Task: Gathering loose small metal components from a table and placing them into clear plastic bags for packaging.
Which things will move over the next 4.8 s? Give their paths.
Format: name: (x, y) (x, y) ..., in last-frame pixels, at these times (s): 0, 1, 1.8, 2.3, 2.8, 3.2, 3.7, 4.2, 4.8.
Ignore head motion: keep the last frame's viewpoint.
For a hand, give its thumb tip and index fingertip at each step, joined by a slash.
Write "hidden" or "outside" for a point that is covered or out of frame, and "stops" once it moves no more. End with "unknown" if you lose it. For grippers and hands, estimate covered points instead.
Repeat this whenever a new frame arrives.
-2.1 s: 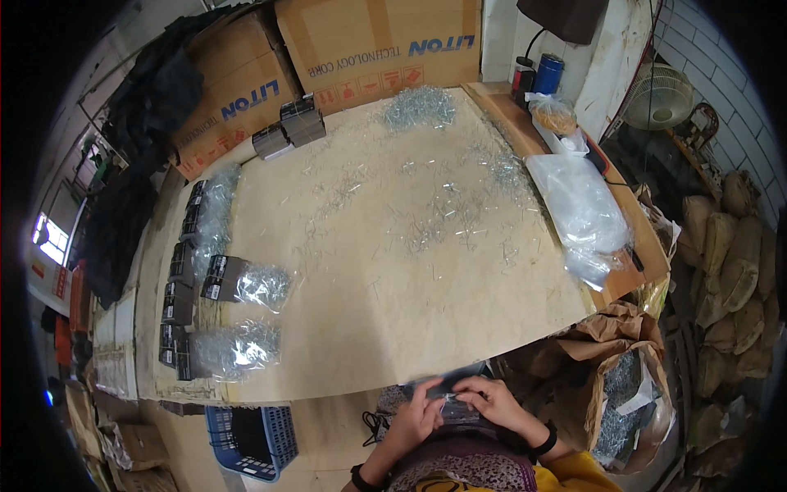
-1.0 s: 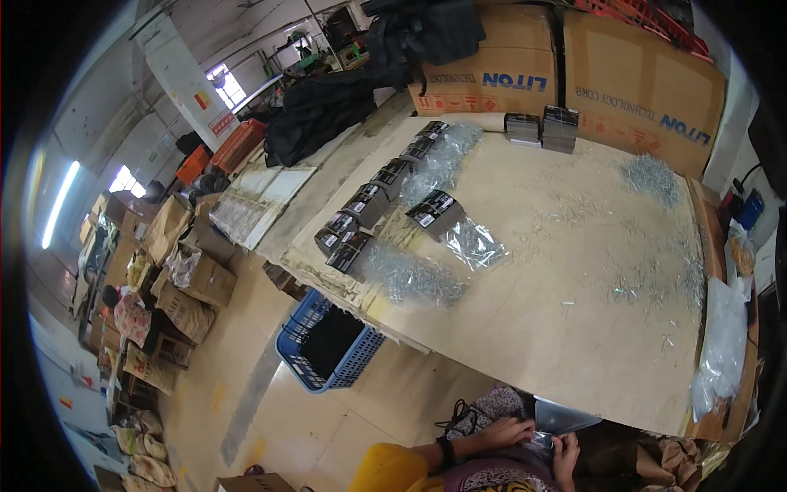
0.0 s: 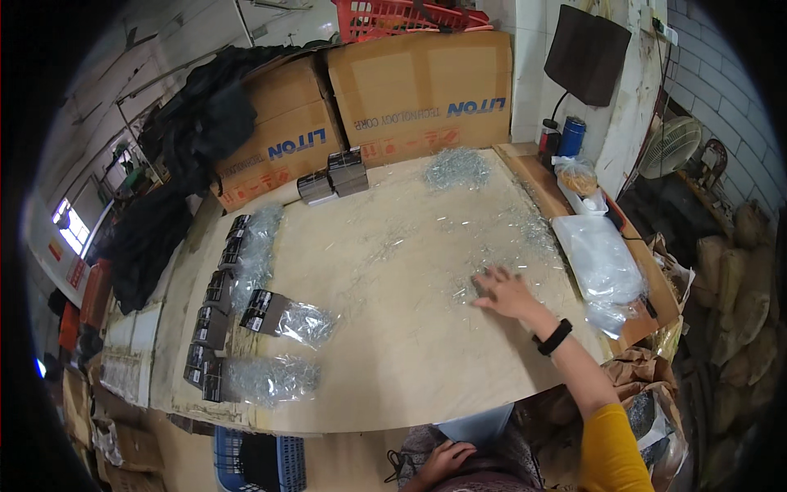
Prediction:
bunch of small metal pins: (477, 287) (468, 363) (446, 359) (471, 394) (463, 404) (457, 410) (479, 446) hidden hidden
left hand: (472, 456)/(474, 448) (468, 454)/(469, 449) (469, 455)/(469, 449) (469, 455)/(468, 449) (471, 460)/(469, 453) (471, 460)/(469, 453) (470, 460)/(469, 456) (472, 461)/(472, 456) (468, 473)/(474, 459)
right hand: (475, 311)/(478, 285) (494, 367)/(489, 351) (473, 372)/(450, 366) (500, 397)/(477, 386) (464, 432)/(459, 402) (455, 423)/(453, 385) (503, 441)/(496, 436) (488, 457)/(484, 444) (497, 461)/(479, 457)

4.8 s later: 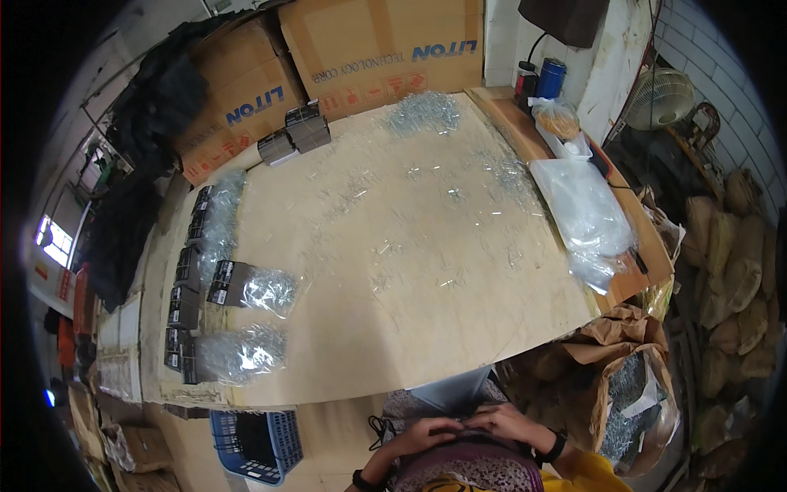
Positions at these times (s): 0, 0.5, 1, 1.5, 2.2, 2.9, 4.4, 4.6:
small clear plastic bag: (464, 426) (417, 347) (371, 342) (410, 345) (419, 336) (382, 336) hidden hidden
bunch of small metal pins: hidden (418, 346) (375, 340) (415, 346) (423, 336) (435, 328) (435, 321) (437, 321)
left hand: (453, 438)/(458, 421) (428, 356)/(422, 333) (371, 349)/(362, 336) (404, 346)/(397, 332) (411, 341)/(405, 324) (367, 322)/(367, 317) (428, 328)/(419, 313) (426, 327)/(416, 309)
right hand: (483, 423)/(464, 419) (448, 349)/(432, 322) (401, 324)/(384, 312) (472, 272)/(463, 259) (461, 283)/(454, 266) (446, 333)/(451, 317) (450, 317)/(452, 311) (453, 314)/(455, 310)

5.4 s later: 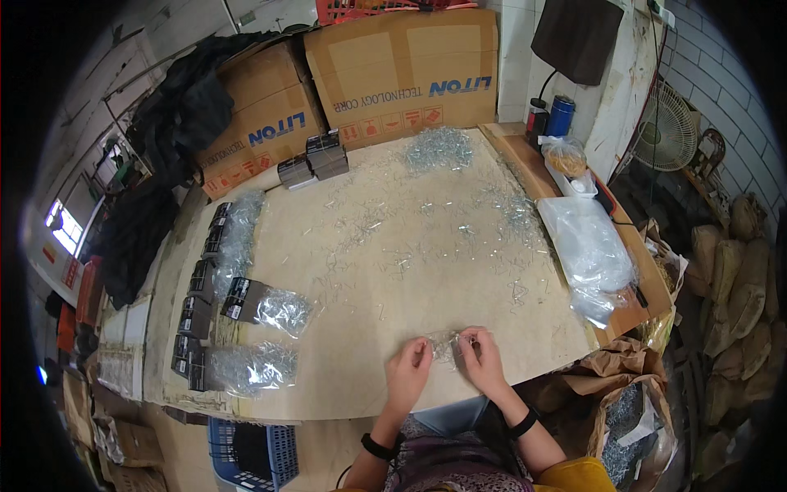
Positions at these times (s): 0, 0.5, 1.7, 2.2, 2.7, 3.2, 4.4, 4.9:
small clear plastic bag: hidden hidden hidden hidden (433, 409) (459, 442) (462, 445) hidden
left hand: (428, 346)/(424, 341) (430, 350)/(426, 337) (451, 360)/(444, 350) (438, 374)/(429, 360) (422, 389)/(423, 378) (450, 438)/(450, 426) (441, 452)/(445, 446) (449, 443)/(451, 438)
right hand: (461, 341)/(462, 335) (462, 345)/(461, 339) (457, 326)/(453, 322) (473, 353)/(459, 336) (446, 414)/(443, 390) (464, 431)/(462, 428) (481, 421)/(488, 415) (479, 384)/(461, 365)

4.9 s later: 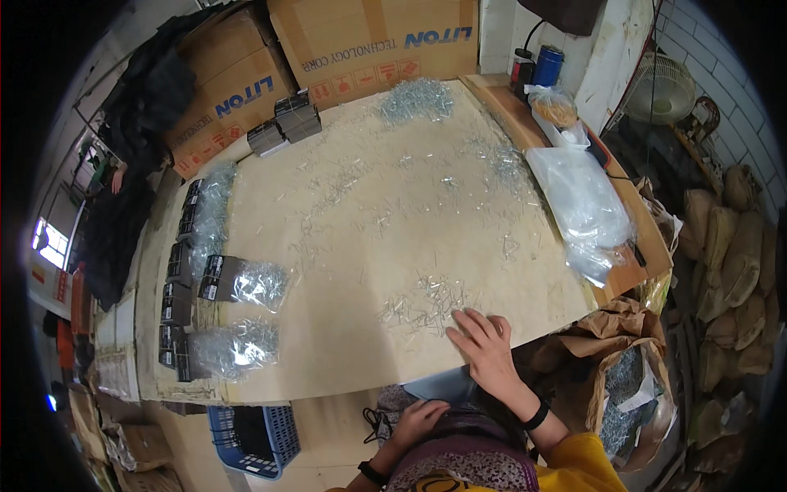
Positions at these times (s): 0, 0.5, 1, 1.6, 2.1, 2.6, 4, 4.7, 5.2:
bunch of small metal pins: (428, 305) (431, 306) (431, 306) (431, 306) (432, 307) (430, 307) (410, 311) stops
right hand: (472, 349)/(452, 330) (466, 360)/(442, 339) (479, 364)/(455, 345) (498, 356)/(483, 338) (449, 350)/(440, 341) (471, 355)/(452, 350) (474, 325)/(483, 301) (492, 345)/(494, 324) (470, 369)/(449, 351)

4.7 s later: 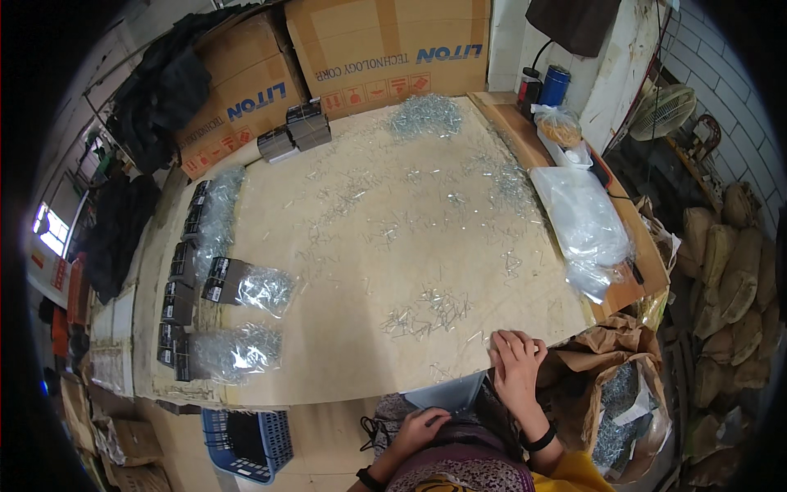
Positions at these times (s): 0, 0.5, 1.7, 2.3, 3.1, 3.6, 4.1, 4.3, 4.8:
right hand: (492, 358)/(495, 337) (470, 381)/(451, 362) (475, 380)/(454, 364) (474, 380)/(452, 366) (464, 399)/(440, 389) (464, 370)/(446, 352) (477, 371)/(457, 352) stops

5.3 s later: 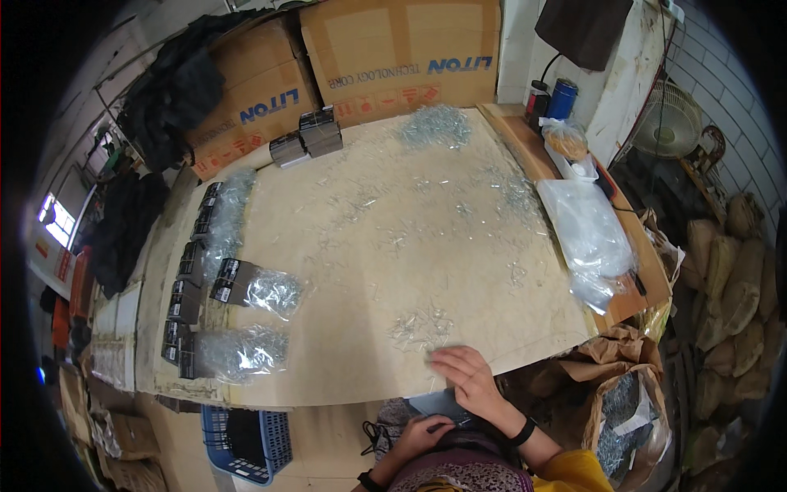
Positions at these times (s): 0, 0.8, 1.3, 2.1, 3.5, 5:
bunch of small metal pins: (423, 330) (423, 330) (423, 330) (416, 331) (406, 333) (411, 325)
right hand: (457, 380)/(437, 368) (470, 382)/(453, 369) (487, 370)/(469, 348) (449, 349)/(438, 335) (433, 377)/(415, 364) (476, 375)/(459, 360)

